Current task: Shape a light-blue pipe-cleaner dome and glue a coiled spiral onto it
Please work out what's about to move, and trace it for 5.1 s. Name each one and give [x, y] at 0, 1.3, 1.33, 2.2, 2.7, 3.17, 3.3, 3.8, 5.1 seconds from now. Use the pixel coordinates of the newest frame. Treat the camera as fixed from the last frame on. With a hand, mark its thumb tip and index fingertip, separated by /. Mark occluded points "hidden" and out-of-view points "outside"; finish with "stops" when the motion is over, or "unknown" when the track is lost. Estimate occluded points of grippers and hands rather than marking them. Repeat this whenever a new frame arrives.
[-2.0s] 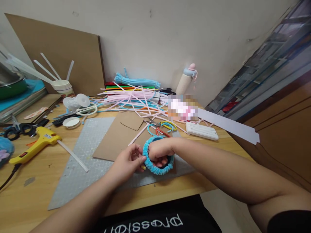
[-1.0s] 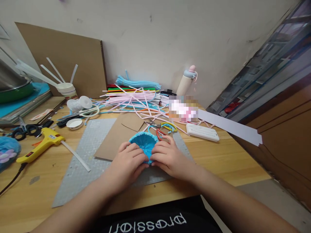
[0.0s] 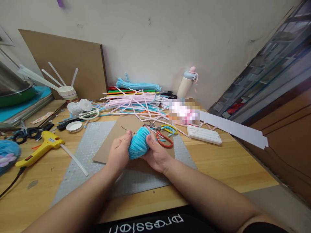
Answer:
light-blue pipe-cleaner dome: [139, 143] [147, 148] [147, 149] [133, 140] [141, 139] [141, 153] [140, 156] [137, 157] [138, 147]
left hand: [134, 130]/[134, 146] [145, 144]/[145, 128] [145, 145]/[145, 129] [131, 132]/[140, 132] [125, 129]/[130, 125] [138, 140]/[137, 133] [134, 140]/[136, 137] [129, 139]/[128, 144] [132, 140]/[132, 140]
right hand: [147, 133]/[142, 129] [148, 139]/[143, 138] [148, 140]/[143, 139] [152, 134]/[151, 127] [153, 131]/[143, 131] [149, 132]/[134, 140] [147, 133]/[132, 142] [145, 141]/[131, 145] [147, 139]/[141, 130]

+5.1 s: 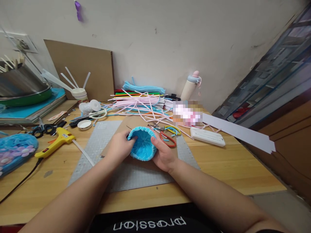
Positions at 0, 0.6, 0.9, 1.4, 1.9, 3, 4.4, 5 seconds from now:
light-blue pipe-cleaner dome: [142, 144] [144, 141] [148, 154] [150, 152] [148, 153] stops
left hand: [137, 138]/[137, 138] [140, 140]/[138, 141] [144, 140]/[140, 141] [150, 180]/[151, 161] [146, 170]/[152, 160] [146, 167]/[149, 167] [141, 159]/[149, 158] [142, 164]/[145, 160]
right hand: [151, 136]/[146, 128] [151, 134]/[147, 129] [152, 140]/[148, 132] [154, 149]/[149, 152] [150, 166]/[146, 160] [151, 163]/[145, 162] [154, 165]/[145, 158] [158, 157]/[153, 160]

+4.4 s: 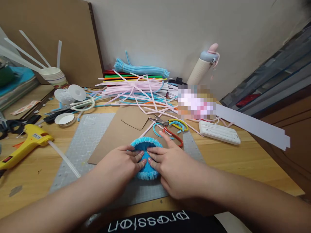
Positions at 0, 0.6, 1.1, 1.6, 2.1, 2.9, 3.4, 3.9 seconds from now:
left hand: [141, 168]/[150, 165] [142, 175]/[146, 170] [145, 171]/[149, 169] unknown
right hand: [157, 178]/[145, 165] [163, 168]/[156, 169] [163, 185]/[152, 170] [160, 178]/[154, 170] [163, 176]/[154, 174] [164, 181]/[154, 176] [167, 179]/[158, 179] [164, 188]/[155, 176]

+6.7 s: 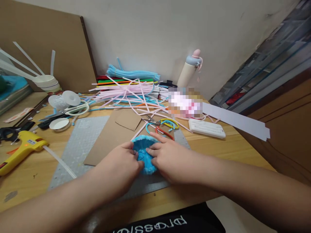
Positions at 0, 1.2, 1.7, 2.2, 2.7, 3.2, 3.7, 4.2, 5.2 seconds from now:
left hand: [148, 171]/[141, 173] [139, 165]/[142, 165] [143, 181]/[142, 165] [137, 171]/[143, 166] [143, 169]/[142, 164] [136, 175]/[142, 170] [141, 169]/[143, 168] [136, 175]/[140, 165] [136, 180]/[140, 158]
right hand: [156, 168]/[154, 169] [153, 169]/[155, 167] [156, 168]/[155, 169] [156, 171]/[150, 168] [154, 165]/[148, 162] [156, 170]/[150, 170] [152, 165]/[154, 167] [156, 170]/[145, 165] [153, 164]/[148, 161]

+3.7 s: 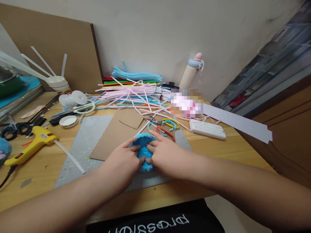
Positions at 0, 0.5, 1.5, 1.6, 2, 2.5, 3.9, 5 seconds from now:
light-blue pipe-cleaner dome: [145, 152] [142, 153] [143, 150] [143, 150] [142, 151] [144, 151] [137, 146] [146, 141]
left hand: [142, 164]/[144, 164] [137, 170]/[142, 161] [137, 174]/[142, 155] [135, 173]/[142, 156] [133, 165]/[144, 160] [138, 157]/[143, 141] [125, 132]/[134, 131] [144, 176]/[150, 153]
right hand: [153, 161]/[155, 163] [156, 166]/[146, 161] [153, 160]/[149, 158] [153, 162]/[148, 158] [153, 162]/[147, 161] [152, 150]/[141, 133] [152, 132]/[139, 133] [157, 124]/[136, 133]

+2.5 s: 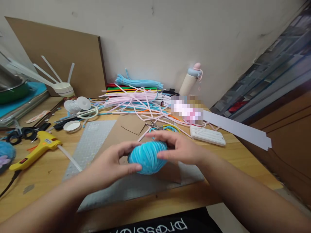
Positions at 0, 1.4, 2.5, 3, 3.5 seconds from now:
light-blue pipe-cleaner dome: [148, 158] [140, 152] [149, 148] [154, 155] [145, 156]
left hand: [142, 164]/[146, 148] [128, 138]/[137, 138] [147, 183]/[153, 160] [153, 183]/[145, 139] [147, 176]/[139, 134]
right hand: [156, 157]/[145, 140] [155, 139]/[142, 140] [160, 131]/[139, 140] [157, 134]/[141, 141] [166, 126]/[160, 126]

